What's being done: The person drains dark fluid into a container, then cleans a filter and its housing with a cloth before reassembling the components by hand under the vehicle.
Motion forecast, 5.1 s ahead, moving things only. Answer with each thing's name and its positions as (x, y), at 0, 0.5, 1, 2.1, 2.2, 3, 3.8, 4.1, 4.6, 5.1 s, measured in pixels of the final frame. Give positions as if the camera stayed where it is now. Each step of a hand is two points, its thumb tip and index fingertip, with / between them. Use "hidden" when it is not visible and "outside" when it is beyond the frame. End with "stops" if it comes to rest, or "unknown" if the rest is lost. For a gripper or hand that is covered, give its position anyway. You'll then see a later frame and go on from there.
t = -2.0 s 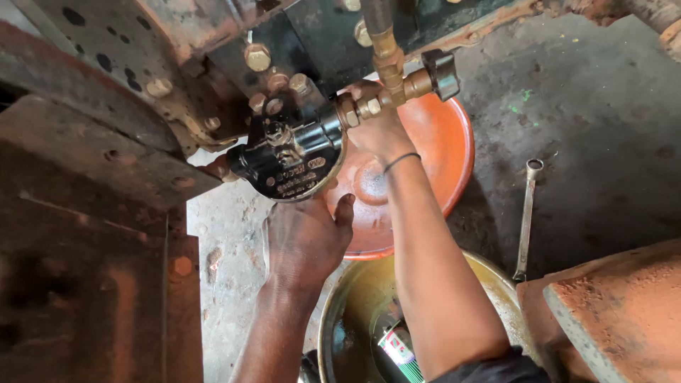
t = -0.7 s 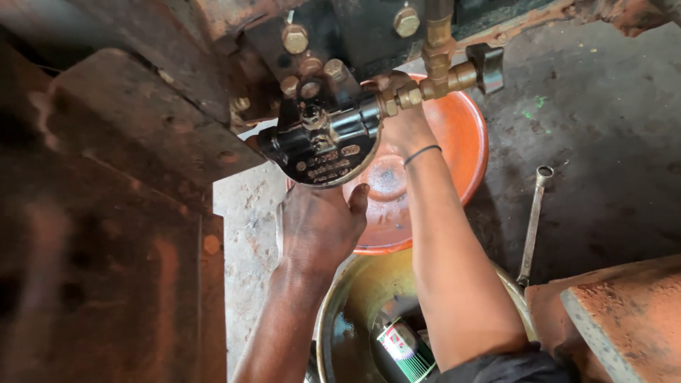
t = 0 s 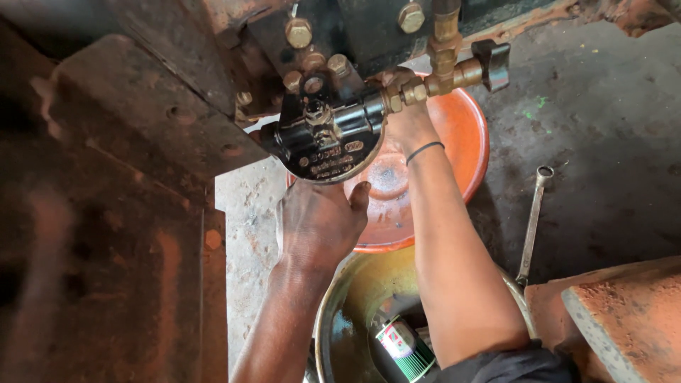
small metal drain plug: hidden (424, 163) (424, 166) (430, 168) (434, 176) hidden hidden hidden (453, 137) (453, 199)
left hand: (364, 187)/(340, 177) (363, 188)/(338, 181) (369, 194)/(354, 171) (364, 192)/(347, 172) (364, 195)/(346, 174) (339, 238)/(317, 216) (216, 379)/(204, 369) (237, 342)/(227, 333) (338, 217)/(334, 209) (384, 183)/(379, 180)
right hand: (370, 88)/(368, 85) (418, 175)/(427, 157) (422, 181)/(424, 157) (426, 183)/(437, 162) (428, 186)/(441, 168) (393, 198)/(400, 179) (382, 149)/(380, 129) (370, 151)/(364, 133) (438, 156)/(454, 136) (437, 201)/(456, 185)

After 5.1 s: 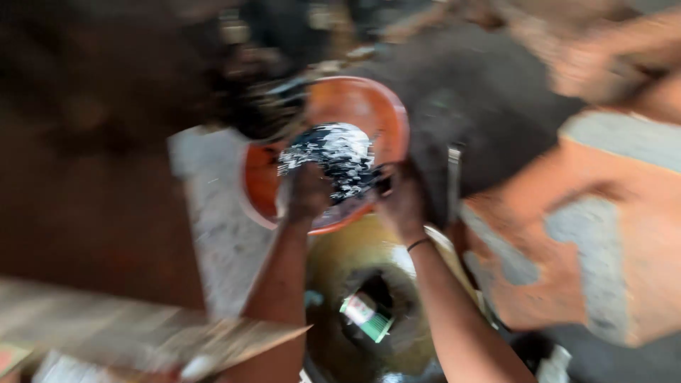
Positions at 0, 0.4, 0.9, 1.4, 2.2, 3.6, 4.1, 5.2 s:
green and white filter cartridge: (366, 317) (366, 317) (366, 317) (402, 370) outside stops
left hand: (327, 185)/(323, 185) (365, 138)/(361, 133) (368, 155)/(361, 153) (388, 299)/(376, 298) (389, 353)/(379, 331) (377, 338)/(373, 327) (381, 339)/(376, 328) (392, 363)/(385, 330)
right hand: (369, 186)/(380, 170) outside/(455, 371) (416, 312)/(406, 295) (418, 342)/(405, 334) (412, 334)/(410, 329) (407, 346)/(401, 330) (413, 326)/(408, 317) (409, 341)/(410, 314)

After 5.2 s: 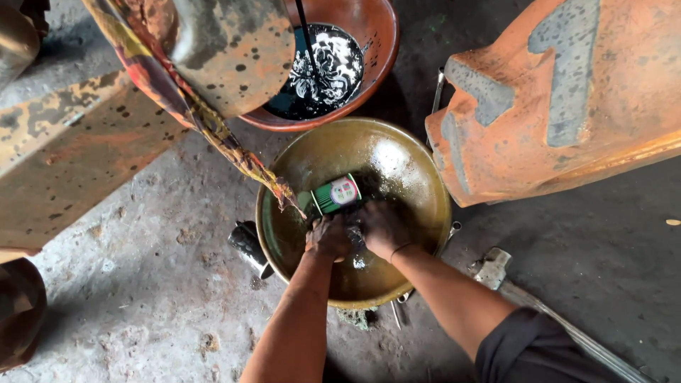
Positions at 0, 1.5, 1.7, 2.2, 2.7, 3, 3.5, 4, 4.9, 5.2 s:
small metal drain plug: hidden (354, 215) (356, 212) (352, 219) (336, 224) (330, 238) (325, 236) (338, 218) hidden hidden
dark cleaning rag: (356, 317) (356, 317) (356, 317) (356, 317) (356, 317) (356, 317) hidden hidden (355, 165) (355, 167)
left hand: (345, 245)/(343, 220) (349, 233)/(344, 219) (353, 222)/(353, 225) (342, 214)/(354, 221) (336, 224)/(339, 234) (338, 219)/(342, 225) (324, 212)/(329, 223) (335, 202)/(345, 223) (337, 185)/(351, 187) (342, 176)/(354, 179)
right hand: (364, 234)/(368, 210) (365, 209)/(357, 208) (369, 211)/(364, 206) (368, 215)/(359, 208) (344, 215)/(331, 212) (351, 219)/(348, 218) (337, 318)/(336, 308) (365, 347)/(349, 334) (353, 166)/(365, 142) (357, 180)/(365, 154)

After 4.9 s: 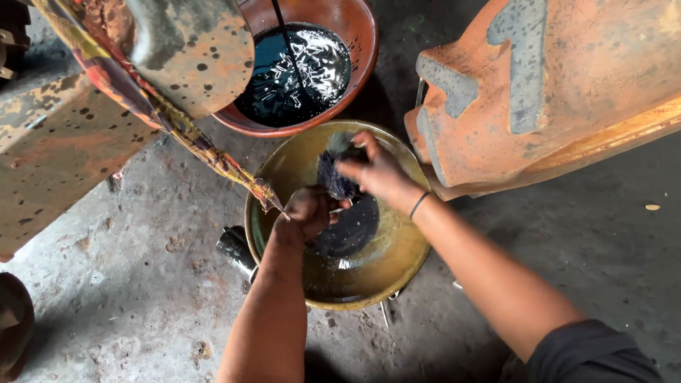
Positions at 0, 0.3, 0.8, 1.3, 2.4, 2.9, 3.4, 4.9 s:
dark cleaning rag: (340, 165) (340, 167) (364, 144) (368, 150) (358, 144) (347, 161) (376, 157) (350, 155)
left hand: (325, 187)/(339, 188) (330, 178)/(342, 180) (331, 165)/(352, 177) (338, 167)/(356, 180) (328, 154)/(338, 180) (335, 162)/(345, 169) (330, 147)/(350, 169) (331, 152)/(351, 165)
right hand: (338, 166)/(350, 143) (343, 180)/(349, 154) (368, 144)/(369, 140) (366, 153)/(379, 143) (356, 152)/(358, 144) (340, 175)/(360, 168) (372, 160)/(376, 178) (341, 174)/(346, 146)

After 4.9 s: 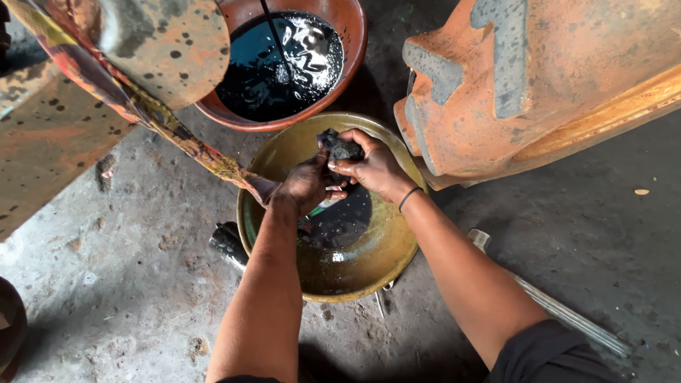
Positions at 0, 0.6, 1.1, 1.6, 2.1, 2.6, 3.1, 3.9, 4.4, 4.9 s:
small metal drain plug: hidden (330, 158) (327, 164) hidden hidden hidden (328, 172) hidden hidden hidden
dark cleaning rag: (340, 149) (350, 136) (338, 148) (337, 155) (355, 156) (340, 158) (367, 145) (343, 148) (350, 149) (355, 150)
left hand: (321, 146)/(342, 160) (318, 141)/(333, 160) (319, 147)/(338, 156) (323, 152)/(333, 161) (337, 151)/(345, 165) (324, 156)/(337, 152) (327, 154)/(332, 172) (327, 145)/(337, 151) (327, 157)/(339, 158) (335, 147)/(342, 157)
right hand: (331, 169)/(336, 141) (361, 137)/(361, 125) (326, 163)/(335, 140) (336, 167)/(340, 140) (353, 156)/(366, 147) (328, 175)/(348, 145) (353, 155)/(357, 148) (336, 155)/(343, 138) (342, 155)/(350, 141) (345, 151)/(351, 148)

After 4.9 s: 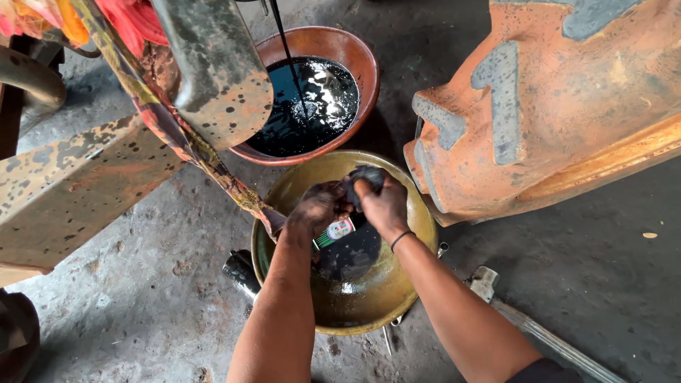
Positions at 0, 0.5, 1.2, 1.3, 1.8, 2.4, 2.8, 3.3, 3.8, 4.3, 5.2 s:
dark cleaning rag: (365, 183) (368, 186) (353, 177) (354, 179) (357, 176) (354, 186) (362, 176) (371, 172) (348, 172) (362, 177) (364, 175)
left hand: (346, 180)/(353, 190) (342, 173)/(349, 180) (335, 170)/(343, 185) (335, 175)/(345, 184) (329, 167)/(340, 177) (335, 176)/(343, 190) (333, 171)/(344, 186) (344, 174)/(351, 192) (336, 169)/(343, 177) (340, 171)/(347, 195) (334, 170)/(343, 191)
right hand: (356, 184)/(361, 181) (370, 181)/(365, 184) (346, 186)/(349, 176) (343, 183)/(349, 173) (352, 176)/(352, 173) (350, 200)/(360, 178) (350, 186)/(355, 177) (355, 179)/(368, 170) (353, 172)/(351, 161) (352, 186)/(360, 178) (357, 182)/(363, 168)

